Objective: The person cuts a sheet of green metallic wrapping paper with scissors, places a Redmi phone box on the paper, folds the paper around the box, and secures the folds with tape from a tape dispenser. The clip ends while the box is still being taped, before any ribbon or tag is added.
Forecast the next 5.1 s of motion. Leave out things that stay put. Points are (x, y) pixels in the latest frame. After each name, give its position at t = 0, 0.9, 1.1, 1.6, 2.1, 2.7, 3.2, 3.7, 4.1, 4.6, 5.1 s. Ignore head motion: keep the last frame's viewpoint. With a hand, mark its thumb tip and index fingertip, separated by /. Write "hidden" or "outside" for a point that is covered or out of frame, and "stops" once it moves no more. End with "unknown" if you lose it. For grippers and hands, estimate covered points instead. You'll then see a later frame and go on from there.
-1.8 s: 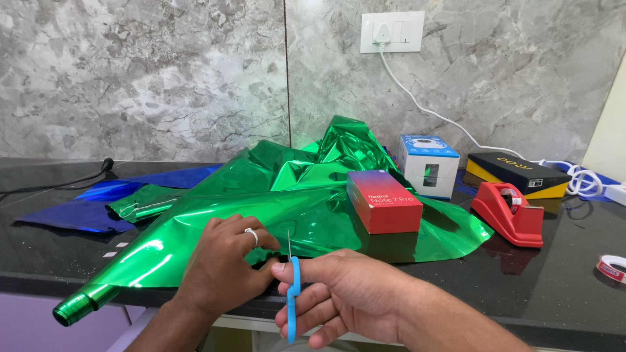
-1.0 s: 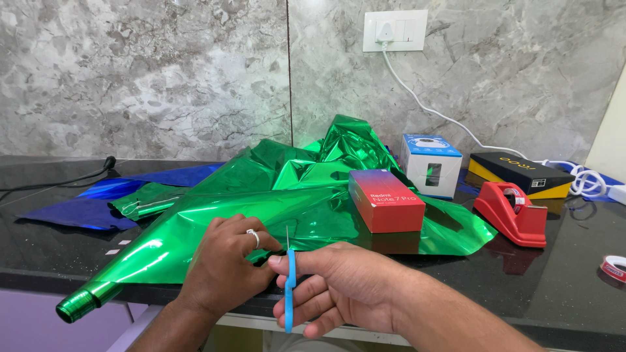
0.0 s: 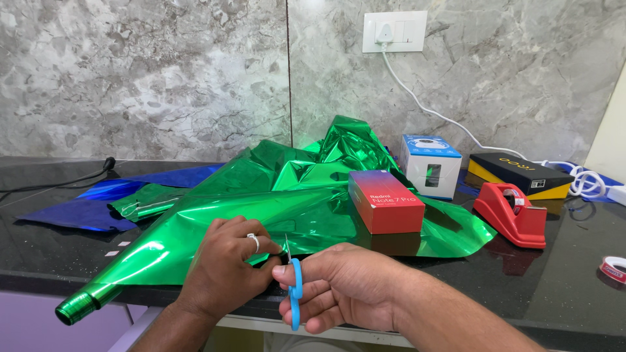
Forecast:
blue-handled scissors: (293, 276) (294, 265) (294, 266) (295, 272) (294, 262) (293, 252) (295, 250) (296, 251) (297, 252) (298, 240) (295, 237)
right hand: (280, 267)/(285, 288) (285, 248)/(292, 273) (286, 250)/(287, 277) (286, 262)/(285, 278) (284, 248)/(292, 268) (282, 229)/(291, 255) (286, 230)/(290, 253) (286, 234)/(291, 252) (287, 232)/(290, 250) (293, 212)/(291, 250) (287, 212)/(294, 240)

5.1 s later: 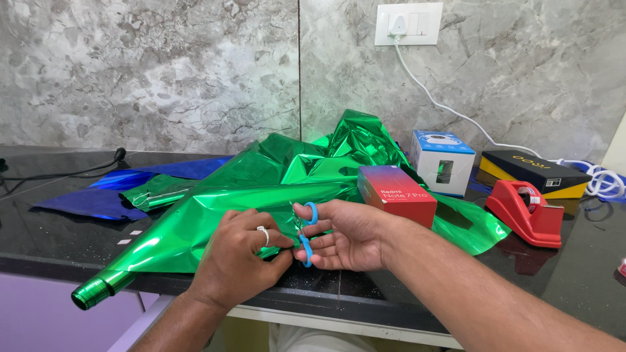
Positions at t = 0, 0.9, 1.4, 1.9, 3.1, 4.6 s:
blue-handled scissors: (304, 231) (306, 232) (301, 214) (303, 214) (304, 208) (329, 205)
left hand: (289, 255)/(287, 249) (288, 257)/(288, 251) (288, 257)/(287, 252) (290, 261)/(290, 257) (294, 264)/(295, 263) (287, 234)/(268, 203)
right hand: (296, 206)/(302, 234) (296, 213)/(300, 229) (289, 196)/(299, 219) (290, 196)/(298, 218) (292, 193)/(298, 208) (319, 223)/(340, 193)

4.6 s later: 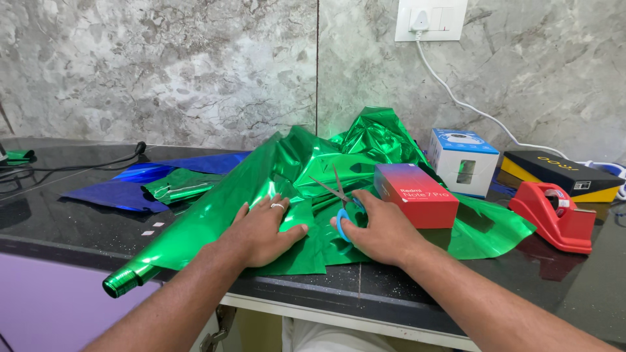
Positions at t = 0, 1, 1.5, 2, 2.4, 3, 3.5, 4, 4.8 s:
blue-handled scissors: (344, 202) (373, 206) (372, 208) (371, 197) (355, 228) (346, 226) (336, 222) (337, 223) (336, 215)
green metallic wrapping paper roll: (305, 194) (316, 204) (318, 199) (322, 200) (319, 201) stops
left hand: (302, 231)/(283, 200) (254, 205)/(232, 198) (247, 199)/(225, 196) (303, 196)/(298, 175) (310, 228)/(301, 204) (304, 226)/(295, 203) (303, 237)/(291, 216) stops
right hand: (335, 221)/(355, 191) (367, 227)/(379, 196) (365, 228)/(378, 197) (366, 190)/(362, 199) (350, 209)/(352, 235) (340, 207)/(343, 234) (327, 202)/(332, 224) (328, 208)/(332, 218) (327, 201)/(332, 211)

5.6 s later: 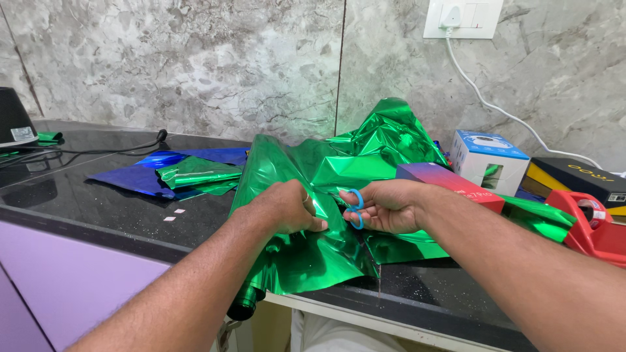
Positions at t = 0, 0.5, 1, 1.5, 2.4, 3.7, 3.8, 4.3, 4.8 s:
blue-handled scissors: (352, 208) (350, 201) (349, 200) (346, 197) stops
right hand: (341, 193)/(347, 204) (339, 185)/(347, 201) (339, 185)/(346, 200) (337, 183)/(342, 195) (333, 184)/(340, 196) stops

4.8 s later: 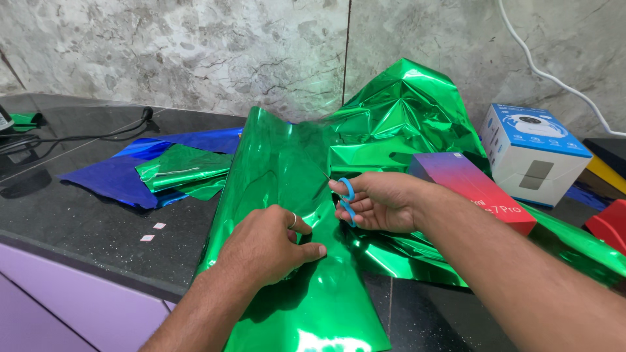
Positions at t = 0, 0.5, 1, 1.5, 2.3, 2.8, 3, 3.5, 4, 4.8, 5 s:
blue-handled scissors: (345, 199) (375, 205) (364, 189) (341, 188) (337, 187) (333, 181) (334, 182) (332, 175) stops
left hand: (322, 258)/(304, 233) (318, 259)/(301, 235) (314, 260)/(293, 219) (316, 259)/(295, 222) (317, 261)/(294, 227) (320, 261)/(299, 225) stops
right hand: (332, 184)/(340, 199) (365, 195)/(375, 220) (360, 176)/(361, 198) (336, 175)/(340, 194) (327, 177)/(333, 190) (324, 169)/(331, 180) (324, 172)/(330, 180) (323, 164)/(329, 174) (322, 161)/(330, 172) stops

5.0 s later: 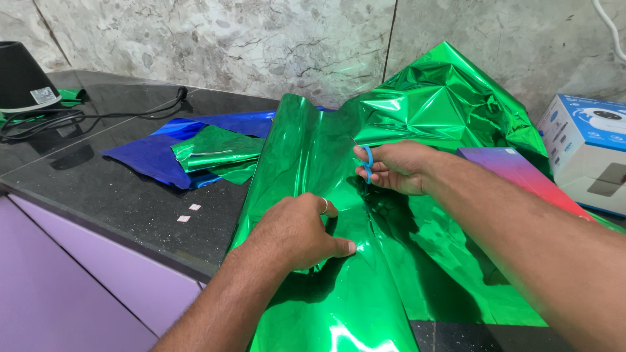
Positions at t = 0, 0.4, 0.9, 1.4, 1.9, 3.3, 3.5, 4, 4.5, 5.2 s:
blue-handled scissors: (367, 163) (371, 168) (468, 137) (622, 155) (617, 177) (568, 219) (545, 225) (543, 207) (529, 215) (524, 219)
green metallic wrapping paper roll: (352, 187) (352, 188) (350, 207) (350, 221) (357, 238) (345, 234) (338, 241) (340, 228) (336, 247) (337, 235)
red Redmi phone box: (523, 184) (523, 184) (523, 184) (523, 184) (558, 289) (492, 252) (473, 262) (463, 242) (431, 262) (431, 259)
left hand: (350, 257)/(329, 220) (347, 256)/(325, 220) (324, 244)/(308, 199) (484, 305)/(421, 236) outside/(404, 305) (402, 266)/(354, 212) (380, 252)/(343, 221) (405, 255)/(362, 210) (376, 284)/(346, 224) (371, 252)/(354, 212)
right hand: (355, 151)/(361, 158) (359, 149)/(369, 178) (465, 125)/(454, 143) (580, 175)/(617, 154) (600, 172)/(578, 183) (551, 216)/(529, 223) (531, 223)/(520, 236) (531, 211)/(530, 205) (511, 218)/(512, 222) (519, 242)/(529, 206)

